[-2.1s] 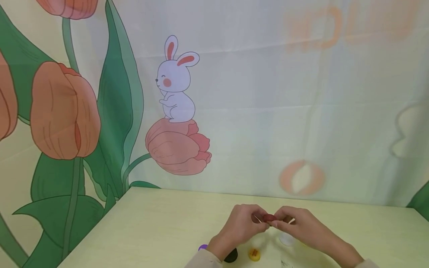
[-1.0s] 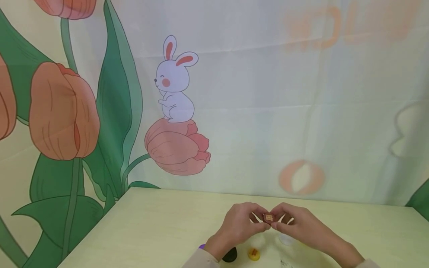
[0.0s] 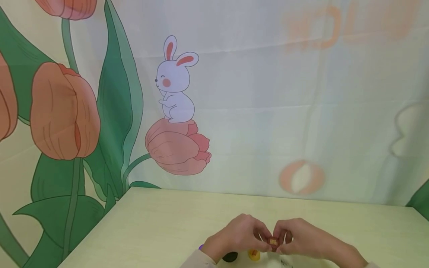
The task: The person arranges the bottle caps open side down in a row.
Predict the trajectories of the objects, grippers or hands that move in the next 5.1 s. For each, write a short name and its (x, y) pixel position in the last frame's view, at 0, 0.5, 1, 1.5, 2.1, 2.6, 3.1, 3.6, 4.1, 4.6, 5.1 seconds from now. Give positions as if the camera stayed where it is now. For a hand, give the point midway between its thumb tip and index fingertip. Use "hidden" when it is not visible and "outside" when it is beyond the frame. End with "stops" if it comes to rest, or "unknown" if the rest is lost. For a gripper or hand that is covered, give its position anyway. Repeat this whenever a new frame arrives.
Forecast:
brown bottle cap: (273, 243) (272, 251) (272, 254) stops
white bottle cap: (287, 239) (287, 239) (287, 239) (287, 239) (287, 239) (287, 239) (287, 239) (289, 239) (286, 226) (283, 218) (283, 216)
left hand: (266, 238) (265, 243) (265, 245) (265, 246) (271, 226) (280, 225) (279, 228) (278, 230) (276, 218) (275, 213) (275, 212)
right hand: (271, 238) (270, 246) (271, 248) (271, 249) (277, 225) (285, 226) (285, 230) (284, 232) (280, 220) (279, 214) (282, 211)

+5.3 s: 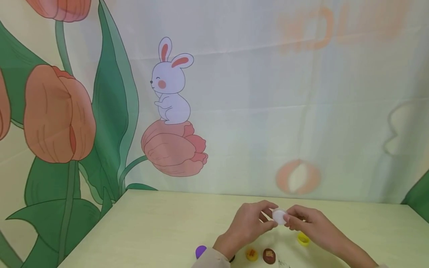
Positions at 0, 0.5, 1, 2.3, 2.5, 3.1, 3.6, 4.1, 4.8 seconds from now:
white bottle cap: (280, 217) (281, 218) (279, 216) (284, 235) (287, 241) (290, 252) (290, 256) stops
left hand: (273, 210) (274, 210) (273, 213) (277, 232) (280, 237) (282, 246) (281, 248) (281, 248) (288, 233)
right hand: (279, 211) (277, 211) (275, 210) (281, 231) (283, 235) (286, 246) (286, 249) (286, 250) (291, 233)

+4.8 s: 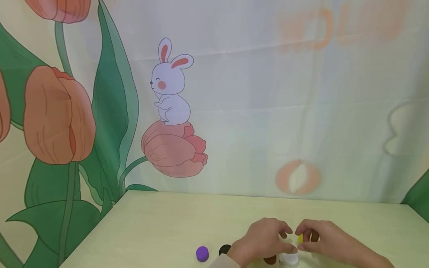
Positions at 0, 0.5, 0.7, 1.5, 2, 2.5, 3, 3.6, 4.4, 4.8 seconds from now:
yellow bottle cap with dark lettering: (302, 239) (302, 239) (302, 239) (306, 241) (302, 235) (298, 226) (298, 222) (298, 224) (299, 223) (303, 230)
left hand: (288, 233) (295, 224) (299, 227) (296, 233) (295, 228) (290, 219) (290, 218) (291, 218) (291, 219) (294, 224)
right hand: (292, 234) (299, 224) (301, 227) (301, 235) (298, 229) (294, 220) (294, 218) (295, 218) (293, 219) (297, 225)

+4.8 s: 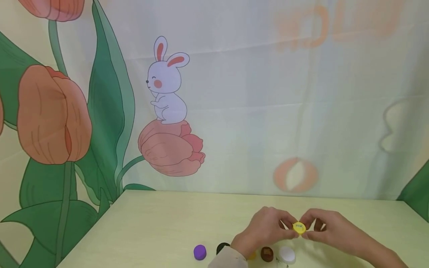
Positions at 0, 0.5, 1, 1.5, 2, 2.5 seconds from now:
yellow bottle cap with dark lettering: (299, 228) (304, 241) (306, 251) (306, 256) stops
left hand: (291, 222) (294, 235) (296, 243) (297, 246) (297, 247) (297, 239)
right hand: (294, 223) (300, 235) (303, 244) (304, 247) (305, 249) (303, 243)

